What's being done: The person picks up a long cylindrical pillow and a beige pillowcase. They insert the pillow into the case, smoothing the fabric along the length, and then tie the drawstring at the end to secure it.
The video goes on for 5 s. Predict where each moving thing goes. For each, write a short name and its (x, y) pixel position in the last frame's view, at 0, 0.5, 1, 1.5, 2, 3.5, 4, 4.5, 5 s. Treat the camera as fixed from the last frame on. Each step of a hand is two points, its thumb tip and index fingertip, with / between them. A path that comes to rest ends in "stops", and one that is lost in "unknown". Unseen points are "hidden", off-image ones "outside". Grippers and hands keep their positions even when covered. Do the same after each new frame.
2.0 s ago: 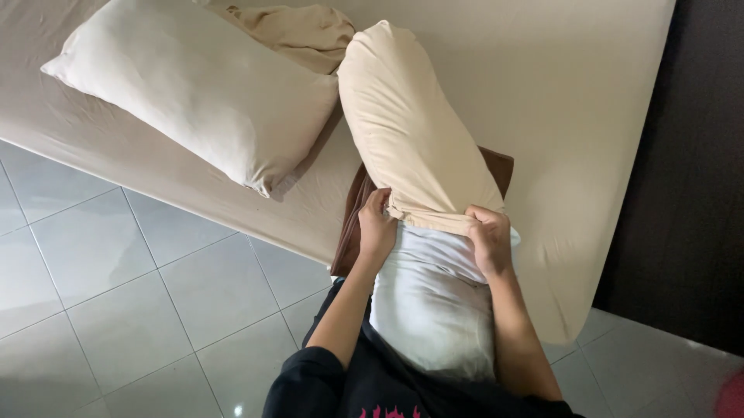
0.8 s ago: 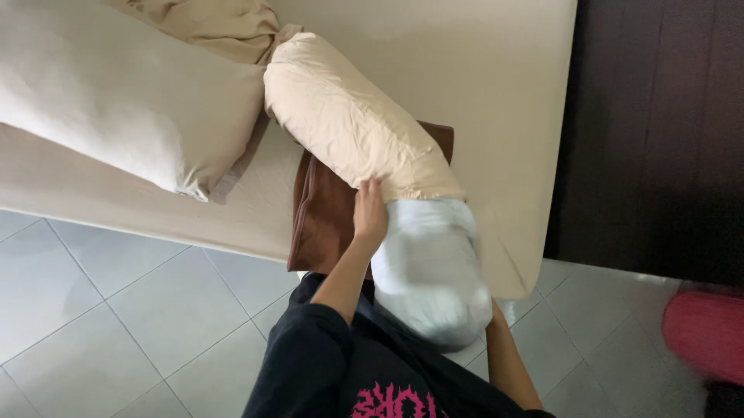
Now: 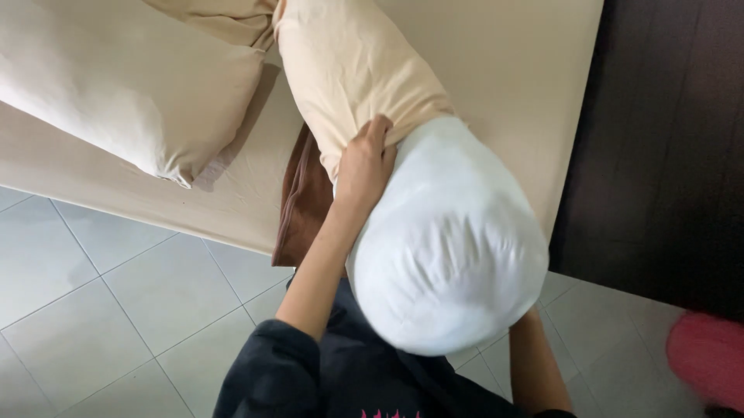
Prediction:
long white cylindrical pillow: (444, 226) (417, 275) (443, 282) (427, 281) (428, 279) (415, 265) (426, 255) (405, 259) (432, 234)
beige drawstring pillowcase: (355, 72) (362, 93) (388, 104) (381, 133) (384, 138) (386, 133) (386, 129) (372, 133) (378, 133)
left hand: (386, 148)/(388, 130) (403, 207)/(405, 196) (403, 214)/(397, 212) (353, 238)/(356, 228) (344, 144)/(336, 152) (348, 159)/(346, 166) (359, 156)/(361, 158) (324, 139)/(340, 157) (373, 124)/(381, 148)
right hand: (501, 255)/(496, 254) (426, 193)/(421, 195) (469, 200)/(464, 200) (400, 140)/(402, 95) (407, 130)/(410, 127) (361, 120)/(357, 117) (376, 161)/(361, 143) (382, 163)/(380, 161) (382, 127)/(383, 122)

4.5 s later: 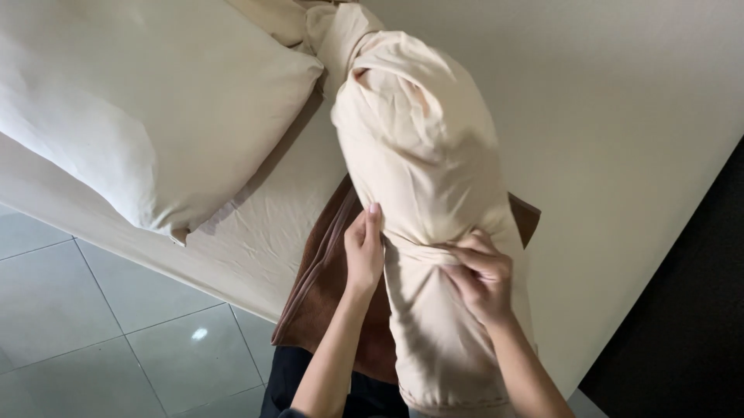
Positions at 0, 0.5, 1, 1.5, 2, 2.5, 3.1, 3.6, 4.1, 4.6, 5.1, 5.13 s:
long white cylindrical pillow: (448, 415) (491, 398) (481, 396) (493, 387) (479, 381) (495, 379) (515, 360) (546, 365) (557, 361) (589, 362) (591, 368) (595, 366)
beige drawstring pillowcase: (436, 215) (446, 222) (445, 213) (453, 210) (446, 206) (461, 198) (469, 178) (485, 184) (483, 187) (495, 190) (498, 196) (499, 195)
left hand: (374, 208)/(388, 233) (443, 208)/(442, 235) (381, 192)/(388, 209) (363, 176)/(362, 183) (355, 93)/(302, 60) (377, 171)/(387, 183) (423, 181)/(419, 201) (470, 252)/(474, 248) (460, 243)/(465, 238) (401, 190)/(408, 201) (419, 216)/(418, 224) (421, 222)/(418, 232)
right hand: (441, 258)/(438, 253) (454, 217)/(457, 213) (425, 182)/(427, 178) (436, 154)/(439, 152) (423, 179)/(422, 172) (478, 200)/(477, 197) (466, 149)/(478, 125) (510, 205)/(515, 191) (523, 214)/(518, 215) (478, 231)/(487, 207) (484, 258)/(481, 253) (492, 258)/(490, 252)

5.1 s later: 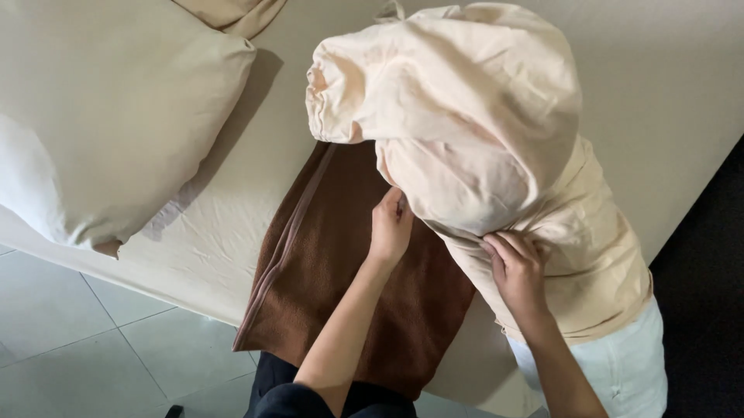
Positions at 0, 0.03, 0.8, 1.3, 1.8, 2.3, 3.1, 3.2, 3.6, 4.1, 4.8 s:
long white cylindrical pillow: (607, 369) (611, 368) outside outside outside outside outside outside outside (637, 416) (645, 411)
beige drawstring pillowcase: (500, 172) (501, 172) (355, 271) (365, 264) (378, 276) (388, 316) (392, 289) (390, 277) (383, 284) (365, 269) (377, 281)
left hand: (411, 199)/(410, 208) (412, 207)/(409, 217) (257, 321)/(257, 310) (370, 339)/(373, 354) (399, 364)/(392, 377) (362, 336)/(313, 257) (329, 213)/(315, 178) (326, 200)/(315, 163) (295, 212)/(291, 184) (444, 310)/(437, 269) (417, 235)/(387, 235)
right hand: (485, 244)/(482, 238) (494, 244)/(491, 237) (468, 353)/(481, 350) (465, 359)/(475, 358) (475, 357)/(478, 357) (439, 303)/(471, 292) (408, 344)/(421, 363) (418, 352)/(414, 347) (467, 389)/(490, 390) (547, 301)/(575, 311) (545, 266)/(552, 279)

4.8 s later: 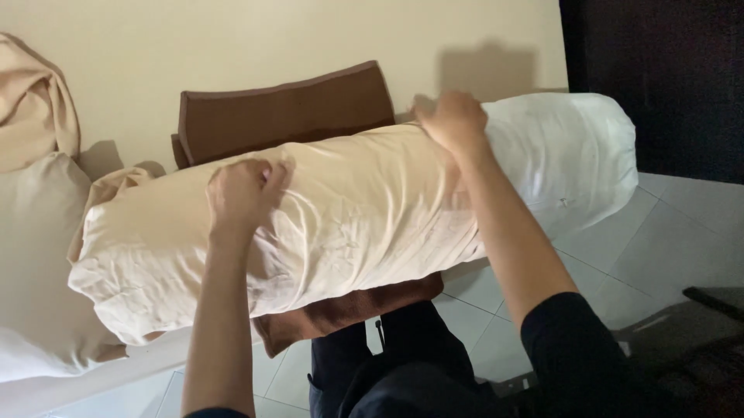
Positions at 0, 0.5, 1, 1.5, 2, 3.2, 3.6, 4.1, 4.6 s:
long white cylindrical pillow: (558, 157) (581, 161) (547, 101) (577, 76) (544, 161) outside outside outside outside
beige drawstring pillowcase: (291, 226) (297, 221) (301, 199) (319, 190) (255, 172) hidden outside outside outside
left hand: (283, 169)/(269, 188) (225, 195)/(237, 245) (334, 279)/(329, 286) (329, 275)/(320, 282) (173, 192)/(178, 196) outside outside outside (174, 392)/(179, 383)
right hand: (414, 111)/(437, 117) (460, 146)/(457, 101) (478, 176)/(499, 154) (531, 102)/(536, 107) (456, 201)/(457, 203) outside outside/(208, 393) outside/(193, 392) outside

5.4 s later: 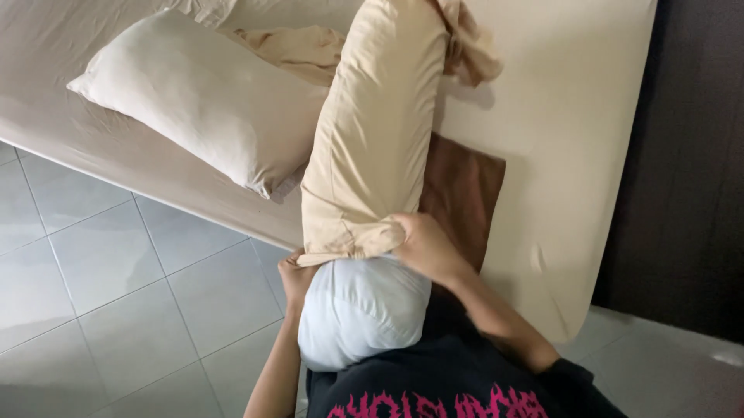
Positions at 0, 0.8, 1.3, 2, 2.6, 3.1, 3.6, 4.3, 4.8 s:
long white cylindrical pillow: (363, 308) (387, 276) (380, 302) (355, 304) (369, 275) (371, 288) (375, 272) (356, 297) (399, 268)
beige drawstring pillowcase: (372, 134) (388, 133) (384, 148) (366, 151) (374, 133) (380, 126) (377, 129) (381, 157) (417, 128)
left hand: (327, 255)/(319, 254) (309, 238)/(312, 217) (351, 253)/(352, 241) (365, 201)/(360, 203) (391, 234)/(376, 198) (338, 204)/(337, 193) (391, 233)/(358, 183) (319, 235)/(308, 244) (415, 259)/(376, 188)
right hand: (384, 248)/(377, 233) (428, 188)/(424, 184) (411, 237)/(412, 228) (379, 253)/(389, 259) (421, 207)/(414, 203) (370, 199)/(357, 181) (434, 216)/(423, 198) (398, 258)/(403, 263) (464, 193)/(454, 197)

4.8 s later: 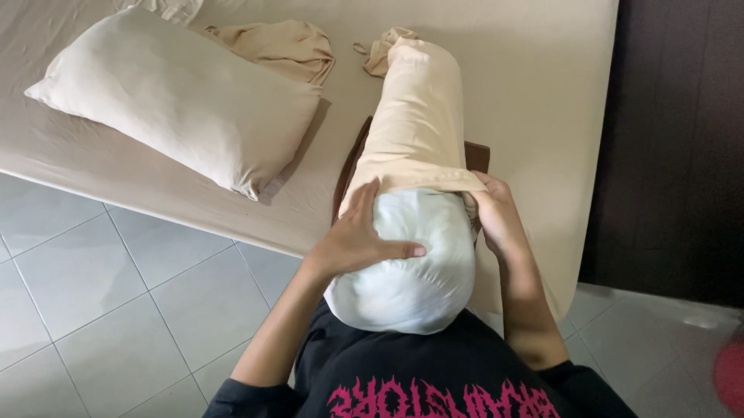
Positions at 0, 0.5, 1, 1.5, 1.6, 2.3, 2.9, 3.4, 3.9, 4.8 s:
long white cylindrical pillow: (405, 261) (387, 283) (399, 264) (416, 277) (412, 274) (434, 242) (392, 233) (340, 221) (384, 210) (389, 254)
beige drawstring pillowcase: (416, 118) (413, 148) (407, 138) (441, 151) (438, 149) (432, 136) (419, 140) (399, 140) (413, 137) (421, 160)
left hand: (422, 251)/(377, 182) (365, 223)/(355, 236) (414, 314)/(393, 199) (415, 272)/(364, 247) (406, 284)/(343, 241) (453, 274)/(437, 195) (389, 176)/(355, 166) (385, 185)/(359, 154) (413, 233)/(354, 166) (400, 211)/(369, 195)
right hand: (465, 182)/(456, 187) (415, 235)/(425, 235) (451, 245)/(432, 250) (432, 246)/(443, 250) (432, 250)/(441, 251) (499, 202)/(483, 198) (445, 236)/(442, 235) (416, 258)/(423, 279) (410, 177)/(418, 169) (384, 241)/(417, 177)

